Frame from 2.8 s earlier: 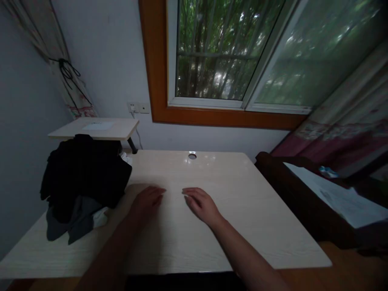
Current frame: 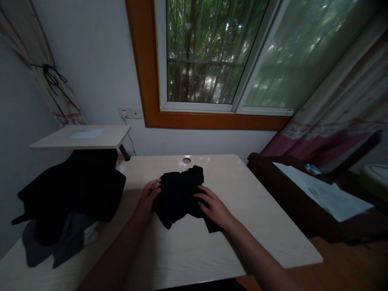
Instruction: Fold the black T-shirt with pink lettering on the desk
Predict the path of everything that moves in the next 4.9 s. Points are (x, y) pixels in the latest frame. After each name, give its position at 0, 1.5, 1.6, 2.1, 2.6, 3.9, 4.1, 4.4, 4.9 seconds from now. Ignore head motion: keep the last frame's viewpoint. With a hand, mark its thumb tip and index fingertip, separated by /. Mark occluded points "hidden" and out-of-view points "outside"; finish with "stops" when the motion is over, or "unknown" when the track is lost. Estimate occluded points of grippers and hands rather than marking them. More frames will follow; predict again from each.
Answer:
black T-shirt with yellow and white print: (181, 196) (201, 193) (198, 192) (183, 197) (184, 197) (189, 214) (181, 220) (177, 219) (178, 216)
left hand: (162, 189)/(161, 182) (157, 192)/(161, 192) (145, 186)/(150, 184) (139, 187)/(145, 182) (152, 190)/(153, 186) (172, 204)/(171, 211) (167, 183)/(170, 181) (157, 177)/(161, 171) (152, 178)/(154, 175)

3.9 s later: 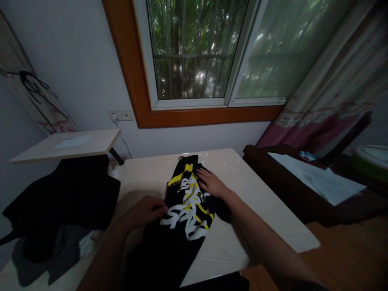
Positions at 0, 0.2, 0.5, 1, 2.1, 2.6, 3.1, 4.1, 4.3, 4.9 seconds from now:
black T-shirt with yellow and white print: (184, 215) (177, 221) (173, 220) (174, 217) (172, 225) (158, 222) (151, 222) (158, 220) (165, 213) (151, 202)
left hand: (165, 207)/(165, 214) (159, 185)/(163, 183) (151, 180)/(155, 173) (145, 181)/(147, 177) (182, 199)/(178, 180) (147, 178)/(149, 175) (142, 188)/(139, 181) unknown
right hand: (200, 183)/(195, 174) (188, 190)/(180, 181) (192, 188)/(186, 180) (210, 182)/(205, 174) (188, 178)/(177, 177) (188, 188)/(184, 182) (176, 208)/(172, 201) (167, 195)/(167, 192) (171, 177)/(173, 177) (159, 212)/(162, 175)

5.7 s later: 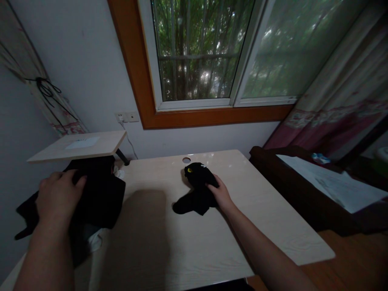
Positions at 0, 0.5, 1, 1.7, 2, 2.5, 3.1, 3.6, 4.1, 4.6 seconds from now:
black T-shirt with yellow and white print: (198, 190) (216, 177) (230, 165) (133, 182) (66, 174) (70, 177) (77, 174) (69, 194) stops
black T-shirt with pink lettering: (85, 196) (167, 187) (178, 197) (181, 198) (176, 199) (176, 199) (176, 199) (176, 199) (178, 199) (181, 202)
left hand: (89, 177)/(80, 173) (155, 184)/(158, 173) (170, 212)/(181, 206) (136, 187)/(133, 181) (82, 185)/(62, 177) (85, 186)/(64, 182) (107, 178)/(100, 172) (110, 182)/(113, 175) (145, 198)/(145, 187) (156, 207)/(160, 198)
right hand: (207, 185)/(207, 174) (221, 178)/(222, 170) (234, 163)/(240, 154) (175, 206)/(166, 193) (190, 197)/(186, 186) (193, 192)/(189, 188) (193, 192)/(189, 188) (191, 189)/(189, 185) (180, 199)/(175, 197) (178, 187)/(172, 179)

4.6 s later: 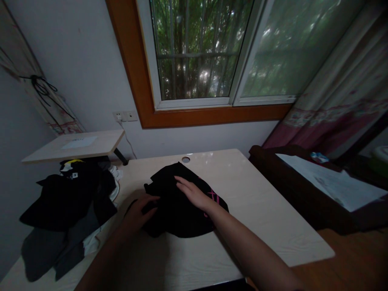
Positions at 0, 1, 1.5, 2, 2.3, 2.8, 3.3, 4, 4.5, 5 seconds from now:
black T-shirt with pink lettering: (181, 202) (194, 196) (185, 196) (183, 201) (184, 239) (184, 241) (185, 233) (180, 201) (182, 219) (185, 233)
left hand: (155, 208)/(159, 198) (157, 206)/(161, 191) (141, 198)/(144, 184) (143, 212)/(152, 194) (138, 231)/(153, 214) (134, 216)/(141, 200) (129, 205)/(126, 202) (149, 191)/(147, 185) (148, 214)/(153, 203) (142, 202)/(145, 193)
right hand: (177, 187)/(172, 178) (245, 168)/(248, 163) (211, 177)/(211, 170) (204, 187)/(203, 175) (207, 206)/(212, 206) (219, 213)/(216, 207) (226, 173)/(221, 172) (215, 172)/(217, 163) (225, 203)/(217, 195) (235, 174)/(232, 169)

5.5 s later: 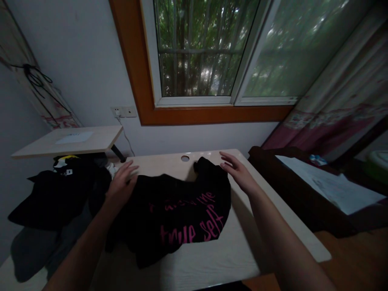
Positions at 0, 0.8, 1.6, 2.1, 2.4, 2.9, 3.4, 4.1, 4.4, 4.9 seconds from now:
black T-shirt with pink lettering: (173, 213) (172, 213) (170, 200) (172, 201) (171, 179) (171, 180) (171, 177) (169, 181) stops
left hand: (136, 174)/(136, 167) (137, 196)/(136, 183) (152, 204)/(152, 202) (135, 232)/(156, 210) (137, 190)/(142, 183) (137, 179)/(136, 175) (154, 204)/(160, 192) (127, 174)/(131, 171) (129, 174)/(131, 172) (125, 190)/(129, 189)
right hand: (223, 165)/(221, 156) (197, 194)/(195, 193) (197, 205)/(197, 204) (199, 214)/(196, 214) (210, 167)/(207, 166) (186, 192)/(182, 185) (201, 180)/(196, 177) (211, 182)/(203, 179) (194, 198)/(188, 192) (227, 174)/(225, 177)

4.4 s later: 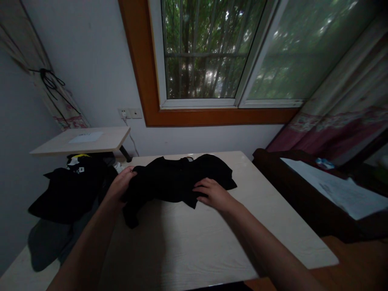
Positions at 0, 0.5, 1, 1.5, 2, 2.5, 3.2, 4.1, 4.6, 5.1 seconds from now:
black T-shirt with pink lettering: (176, 180) (177, 181) (190, 220) (189, 223) (189, 228) (189, 227) (190, 223) stops
left hand: (138, 173)/(139, 171) (135, 187)/(138, 187) (152, 200)/(158, 197) (142, 215)/(154, 204) (139, 192)/(144, 189) (141, 180)/(140, 180) (144, 167)/(144, 162) (166, 189)/(165, 179) (153, 183)/(154, 177) (153, 184)/(154, 177)
right hand: (199, 198)/(193, 191) (232, 175)/(230, 178) (227, 193)/(223, 193) (232, 210)/(226, 211) (223, 191)/(218, 187) (212, 169)/(212, 168) (232, 163)/(231, 166) (235, 176)/(236, 175) (220, 185)/(218, 170) (238, 161)/(235, 160)

